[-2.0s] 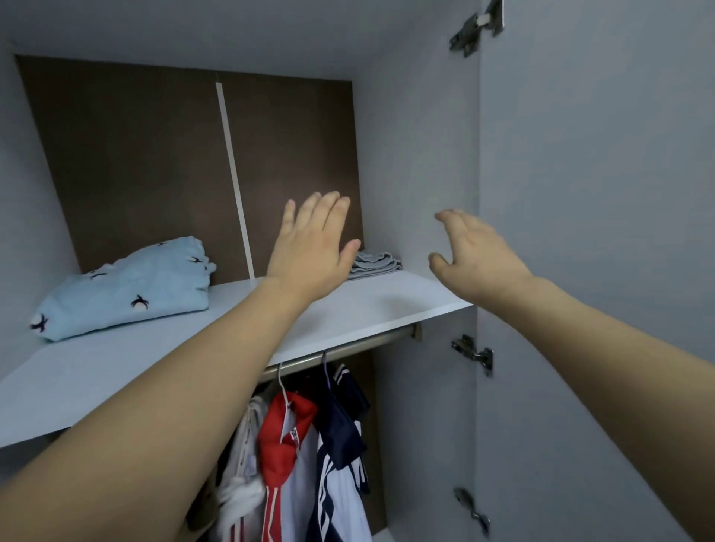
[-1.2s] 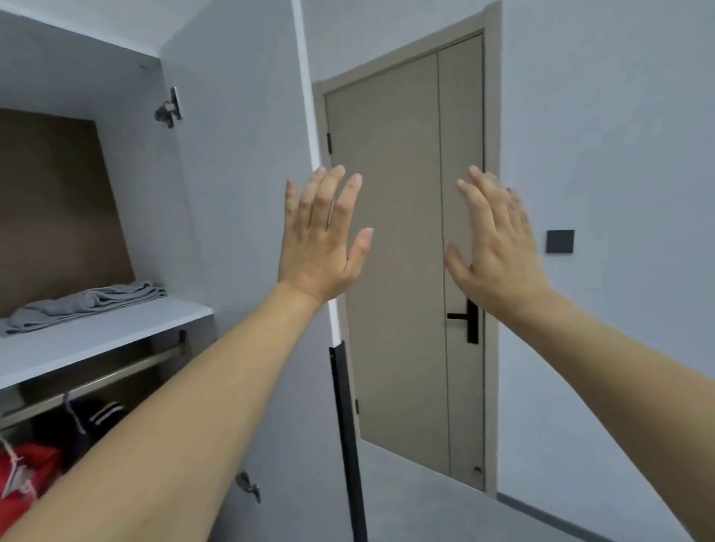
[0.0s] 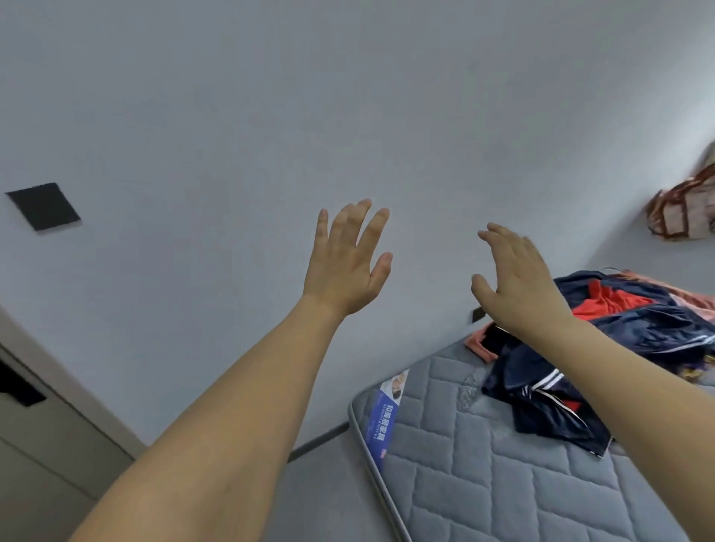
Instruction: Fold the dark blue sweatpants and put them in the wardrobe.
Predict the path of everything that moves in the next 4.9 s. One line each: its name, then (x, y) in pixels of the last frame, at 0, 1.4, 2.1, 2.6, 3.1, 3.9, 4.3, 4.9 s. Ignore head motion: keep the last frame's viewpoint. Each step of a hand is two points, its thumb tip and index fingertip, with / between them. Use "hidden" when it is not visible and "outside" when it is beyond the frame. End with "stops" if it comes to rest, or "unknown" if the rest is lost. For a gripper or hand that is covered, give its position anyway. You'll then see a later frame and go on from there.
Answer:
dark blue sweatpants with white stripes: (631, 333) (582, 378) (586, 378) (625, 429) (600, 540) outside outside outside
left hand: (385, 255)/(379, 216) (536, 397)/(526, 385) (540, 401)/(527, 390) (514, 502)/(508, 503) (555, 500)/(556, 495) (584, 491)/(582, 488) outside outside
right hand: (479, 276)/(482, 234) (566, 403)/(591, 397) (585, 394)/(586, 391) outside (649, 530)/outside (641, 527)/(639, 528) outside outside

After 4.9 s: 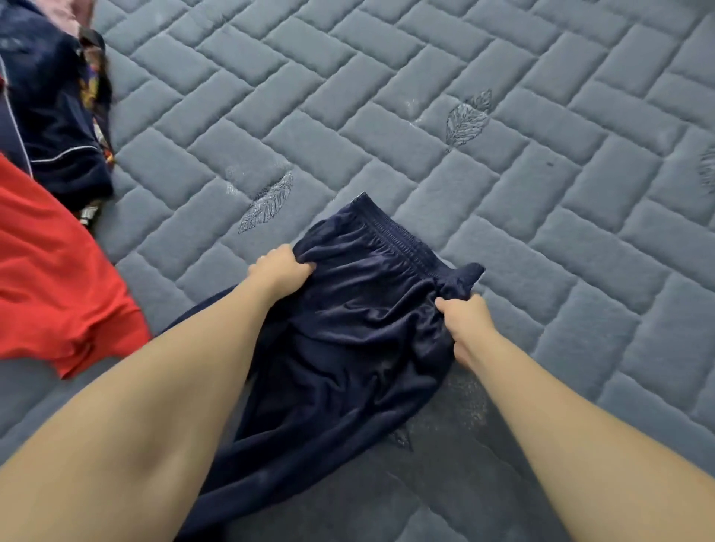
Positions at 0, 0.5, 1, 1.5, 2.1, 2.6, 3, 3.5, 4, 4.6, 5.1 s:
dark blue sweatpants with white stripes: (341, 352) (350, 292) (356, 292) (346, 330) (298, 394) (240, 433) (211, 449) (204, 432) (124, 470) (178, 453) (139, 498)
left hand: (313, 261)/(287, 256) (265, 266)/(236, 263) (279, 319)/(270, 313) (258, 431)/(238, 439) outside outside outside outside outside outside outside
right hand: (435, 300)/(443, 294) (411, 306)/(445, 324) (418, 336)/(414, 345) (436, 362)/(443, 364) (347, 429)/(342, 424) (299, 493)/(303, 495) outside outside/(219, 515) (76, 494)/(70, 486) outside/(131, 506) outside

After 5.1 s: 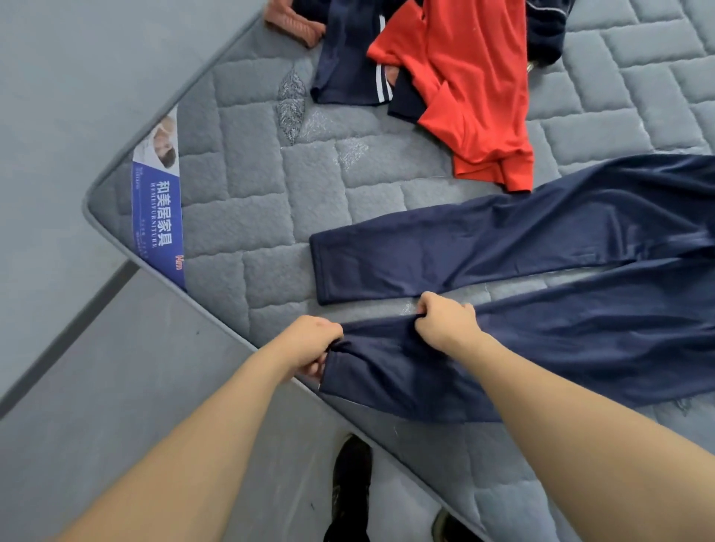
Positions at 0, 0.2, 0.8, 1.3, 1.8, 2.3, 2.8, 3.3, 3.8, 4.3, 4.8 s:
dark blue sweatpants with white stripes: (581, 293) (566, 292) (567, 286) (563, 290) (628, 309) (603, 334) (637, 327) (628, 333) (629, 332) (621, 346) (592, 358)
left hand: (338, 336)/(336, 343) (306, 279)/(296, 280) (350, 222)/(337, 219) (453, 215)/(448, 192) (482, 324)/(502, 320) (676, 382)/(667, 356) (687, 377)/(701, 378) (641, 397)/(664, 396) (554, 410)/(520, 383) (360, 367)/(322, 354) (325, 361)/(329, 354)
right hand: (427, 320)/(421, 316) (429, 288)/(436, 280) (465, 296)/(463, 294) (648, 224)/(649, 179) outside/(710, 206) outside outside outside (664, 371)/(645, 375) (494, 401)/(494, 399) (421, 412)/(420, 403)

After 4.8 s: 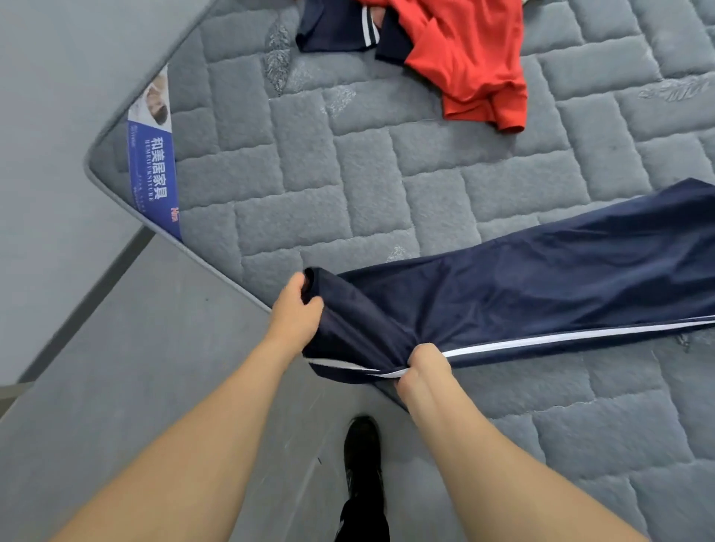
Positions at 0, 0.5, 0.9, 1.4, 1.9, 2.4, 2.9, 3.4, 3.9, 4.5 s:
dark blue sweatpants with white stripes: (581, 285) (563, 285) (576, 283) outside outside outside outside outside outside outside
left hand: (314, 301)/(318, 295) (303, 285)/(303, 287) (320, 267)/(314, 278) (477, 113)/(473, 140) unknown
right hand: (410, 351)/(410, 344) (398, 351)/(400, 351) (366, 363)/(364, 354) (441, 313)/(436, 291) outside (691, 287)/(637, 271) outside outside outside (679, 297)/(658, 317)

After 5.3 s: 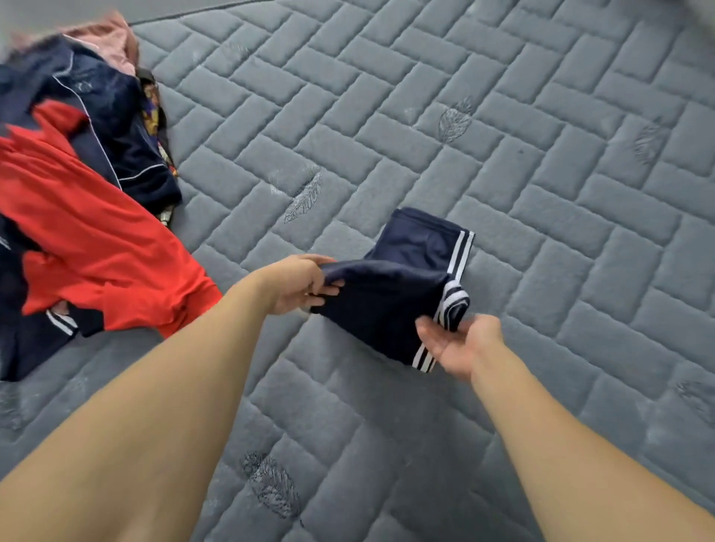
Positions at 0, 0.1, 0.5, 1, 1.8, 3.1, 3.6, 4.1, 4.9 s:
dark blue sweatpants with white stripes: (397, 291) (393, 286) (410, 275) (437, 288) hidden hidden hidden hidden hidden
left hand: (314, 291)/(343, 274) (354, 256)/(362, 246) (398, 214)/(391, 216) (437, 221)/(431, 227) unknown
right hand: (454, 331)/(436, 323) (451, 309)/(446, 304) (459, 243)/(466, 252) (490, 262)/(475, 273) unknown

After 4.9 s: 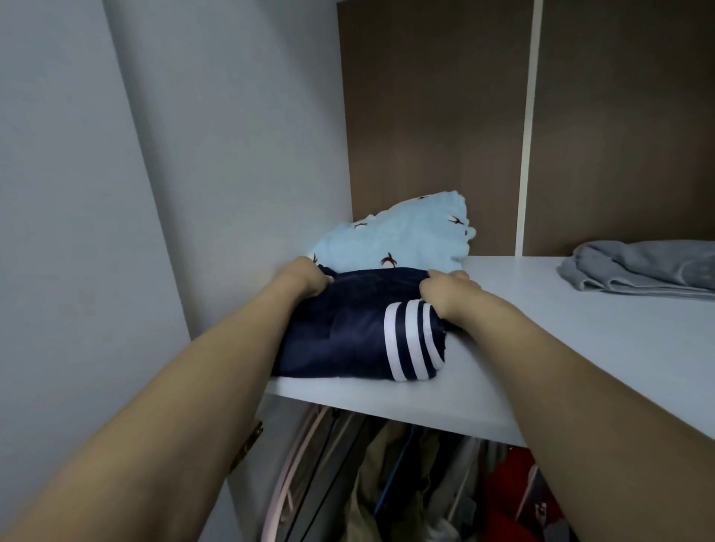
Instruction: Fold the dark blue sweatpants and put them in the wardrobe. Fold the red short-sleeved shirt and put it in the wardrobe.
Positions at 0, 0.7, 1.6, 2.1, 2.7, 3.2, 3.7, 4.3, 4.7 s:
dark blue sweatpants with white stripes: (360, 324) (337, 324) (262, 471) (262, 471) hidden hidden hidden hidden hidden
left hand: (329, 278)/(316, 267) (372, 303)/(365, 308) unknown

